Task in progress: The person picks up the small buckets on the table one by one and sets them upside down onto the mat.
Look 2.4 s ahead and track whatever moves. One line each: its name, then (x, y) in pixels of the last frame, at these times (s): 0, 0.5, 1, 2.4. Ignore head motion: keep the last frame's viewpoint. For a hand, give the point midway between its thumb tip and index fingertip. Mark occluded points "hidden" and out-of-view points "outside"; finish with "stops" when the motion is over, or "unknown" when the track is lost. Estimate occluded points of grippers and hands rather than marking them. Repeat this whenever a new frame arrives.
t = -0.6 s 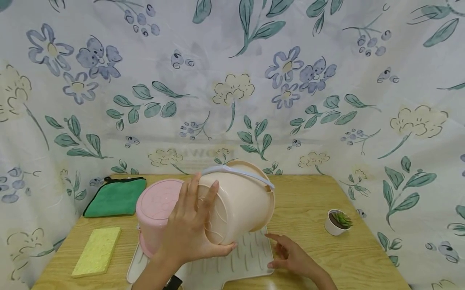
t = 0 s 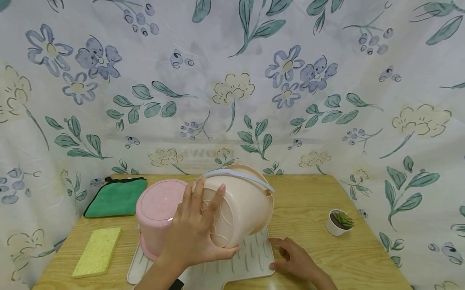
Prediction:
cream plastic bucket with pale blue handle: (235, 206) (233, 215) (236, 220) (242, 217)
left hand: (225, 218) (231, 223) (234, 227) (256, 211)

